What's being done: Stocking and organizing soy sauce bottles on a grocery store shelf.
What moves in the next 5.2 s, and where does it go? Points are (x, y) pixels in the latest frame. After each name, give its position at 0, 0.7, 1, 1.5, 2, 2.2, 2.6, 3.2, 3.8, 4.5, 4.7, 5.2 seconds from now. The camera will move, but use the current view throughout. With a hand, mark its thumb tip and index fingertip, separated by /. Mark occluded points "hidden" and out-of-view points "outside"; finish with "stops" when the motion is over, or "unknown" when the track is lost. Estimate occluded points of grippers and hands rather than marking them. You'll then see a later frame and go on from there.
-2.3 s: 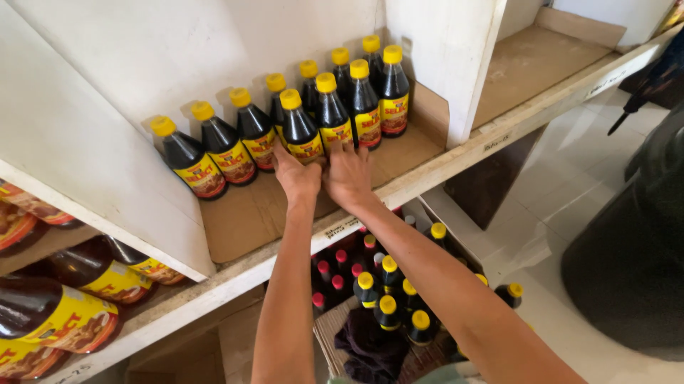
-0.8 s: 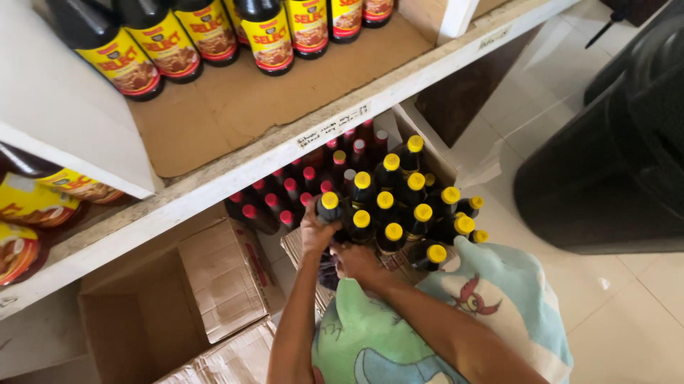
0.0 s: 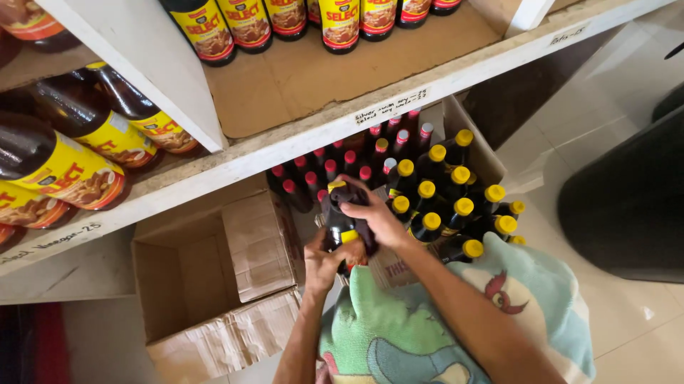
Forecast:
yellow-capped soy sauce bottle: (343, 226) (362, 225) (354, 218) (345, 212) (330, 206) (321, 208) (324, 207) (310, 210) (319, 212) (320, 177) (292, 130) (296, 56)
dark purple cloth: (354, 203) (369, 189) (366, 200) (368, 200) (333, 209) (346, 220) (354, 222) (379, 247) (383, 257) stops
left hand: (351, 244)/(342, 232) (360, 238)/(358, 211) (369, 243)/(343, 207) (363, 239)/(326, 210) (349, 240)/(316, 214) (344, 238)/(310, 212) (351, 226)/(320, 201) (341, 224)/(298, 210) (332, 240)/(311, 201) (354, 203)/(302, 169) (338, 161)/(262, 125) (335, 80)/(266, 47)
right hand: (343, 208)/(338, 180) (358, 188)/(353, 188) (374, 172)/(363, 160) (366, 184)/(367, 167) (324, 217)/(326, 189) (345, 208)/(337, 205) (353, 205)/(332, 208) (363, 232)/(355, 198) (359, 246)/(346, 201) (374, 184)/(361, 166) (356, 175)/(358, 123) (326, 115)/(333, 50)

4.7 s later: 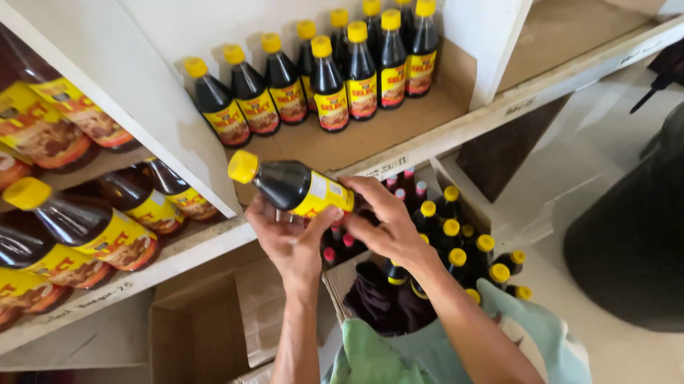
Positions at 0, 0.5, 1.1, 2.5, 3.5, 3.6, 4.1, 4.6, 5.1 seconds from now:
yellow-capped soy sauce bottle: (328, 90) (328, 90) (328, 90) (328, 90) (334, 86) (334, 84) (334, 85) (334, 105) (334, 105)
yellow-capped soy sauce bottle: (296, 189) (299, 134) (299, 103) (302, 98) (301, 93) (300, 93) (300, 95) (303, 113) (303, 113)
dark purple cloth: (385, 299) (385, 299) (385, 299) (385, 299) (385, 299) (385, 299) (385, 299) (385, 299) (392, 281)
left hand: (332, 211)/(273, 187) (328, 150)/(277, 130) (315, 122)/(281, 100) (315, 122)/(282, 91) (322, 120)/(281, 88) (315, 120)/(272, 86) (322, 128)/(288, 100) (305, 149)/(263, 125) (380, 273)/(364, 242)
right hand: (347, 222)/(346, 181) (324, 176)/(327, 128) (321, 136)/(323, 120) (326, 134)/(325, 73) (336, 126)/(353, 87) (337, 124)/(354, 88) (343, 124)/(355, 96) (349, 155)/(363, 136) (366, 306)/(361, 287)

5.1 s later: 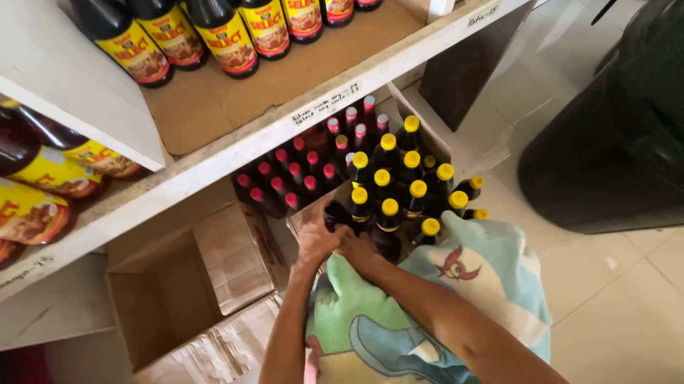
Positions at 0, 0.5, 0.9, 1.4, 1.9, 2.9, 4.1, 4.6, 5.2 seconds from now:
yellow-capped soy sauce bottle: (359, 206) (344, 207) (268, 215) (298, 241) (299, 229) (264, 207) (275, 204) (289, 209) (256, 204)
dark purple cloth: (358, 229) (379, 243) (329, 227) (303, 216) (304, 201) (321, 229) (324, 201) (309, 191) (327, 220)
left hand: (343, 224)/(322, 194) (363, 221)/(343, 195) (300, 218)/(281, 209) (322, 246)/(322, 243) (330, 235)/(314, 232) (303, 218)/(282, 202) (307, 225)/(277, 201) (323, 234)/(300, 215) (311, 231)/(255, 212)
right hand: (333, 258)/(326, 241) (339, 249)/(342, 241) (332, 229)/(327, 216) (310, 226)/(304, 185) (297, 220)/(312, 195) (318, 194)/(294, 206) (314, 196)/(310, 187) (305, 199)/(306, 193) (333, 198)/(323, 202)

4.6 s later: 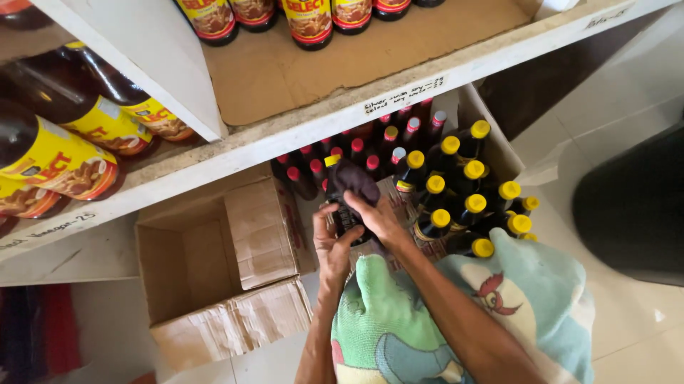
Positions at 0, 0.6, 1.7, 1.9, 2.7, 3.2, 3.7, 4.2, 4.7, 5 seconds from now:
yellow-capped soy sauce bottle: (344, 205) (325, 196) (334, 211) (331, 212) (296, 144) (238, 50) (242, 26) (243, 12) stops
dark purple cloth: (356, 183) (368, 218) (392, 264) stops
left hand: (361, 231)/(341, 206) (353, 226)/(299, 196) (314, 230)/(327, 206) (321, 233)/(321, 207) (341, 177)/(280, 144) (277, 87)/(217, 51) (271, 63)/(222, 31) (271, 49)/(220, 13) stops
right hand: (350, 192)/(350, 184) (380, 196)/(367, 198) (342, 240)/(336, 200) (347, 255)/(339, 195) (327, 196)/(330, 132) (281, 99)/(273, 44) (285, 81)/(272, 32) (285, 88)/(274, 25) (293, 82)/(298, 47) (292, 81)/(296, 47)

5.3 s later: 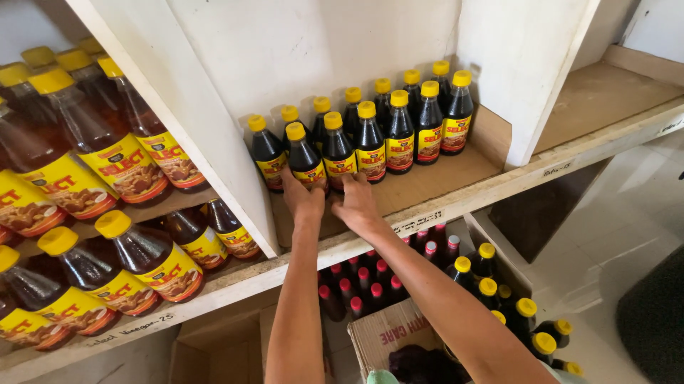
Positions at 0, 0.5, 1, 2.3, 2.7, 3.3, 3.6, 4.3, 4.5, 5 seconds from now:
yellow-capped soy sauce bottle: (505, 363) (505, 363) (505, 363) (491, 350) (458, 353) (374, 326) (375, 326) (367, 335) (362, 329) (361, 328)
dark purple cloth: (423, 365) (423, 365) (423, 365) (411, 341) (406, 329) (398, 309) (386, 305) (378, 318) (395, 327) (385, 328)
left hand: (322, 181)/(290, 163) (331, 191)/(300, 158) (445, 262)/(437, 232) (504, 365)/(510, 327) (473, 368)/(467, 337) (383, 325)/(371, 308) (379, 325)/(371, 312) (367, 335)/(356, 309) (367, 326)/(352, 304) (370, 341)/(347, 321)
right hand: (335, 202)/(338, 180) (349, 195)/(349, 185) (306, 347)/(290, 330) (443, 357)/(449, 344) (452, 353)/(459, 345) (394, 312)/(398, 297) (378, 308)/(378, 303) (373, 312)/(371, 306) (372, 306)/(368, 307) (374, 305)/(367, 301)

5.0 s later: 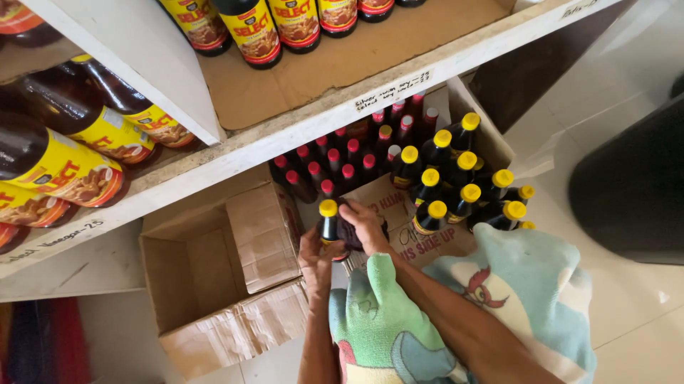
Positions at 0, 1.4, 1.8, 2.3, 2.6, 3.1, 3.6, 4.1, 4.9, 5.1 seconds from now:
yellow-capped soy sauce bottle: (331, 228) (326, 205) (304, 203) (310, 200) (256, 167) (201, 99) (204, 62) (184, 68) (170, 42) (167, 40)
dark purple cloth: (356, 229) (362, 237) (387, 247) (385, 281) stops
left hand: (340, 243)/(315, 224) (351, 207)/(312, 192) (319, 201)/(287, 186) (343, 200)/(290, 170) (325, 161)/(239, 130) (292, 102)/(195, 75) (246, 91)/(184, 79) (236, 94)/(207, 94) (232, 90)/(210, 81) (229, 87)/(206, 77)
right hand: (344, 207)/(336, 203) (356, 205)/(339, 219) (361, 225)/(371, 228) (341, 245)/(342, 170) (314, 208)/(304, 127) (258, 146)/(256, 78) (241, 107)/(253, 67) (233, 107)/(243, 62) (230, 89)/(227, 34) (224, 89)/(221, 25)

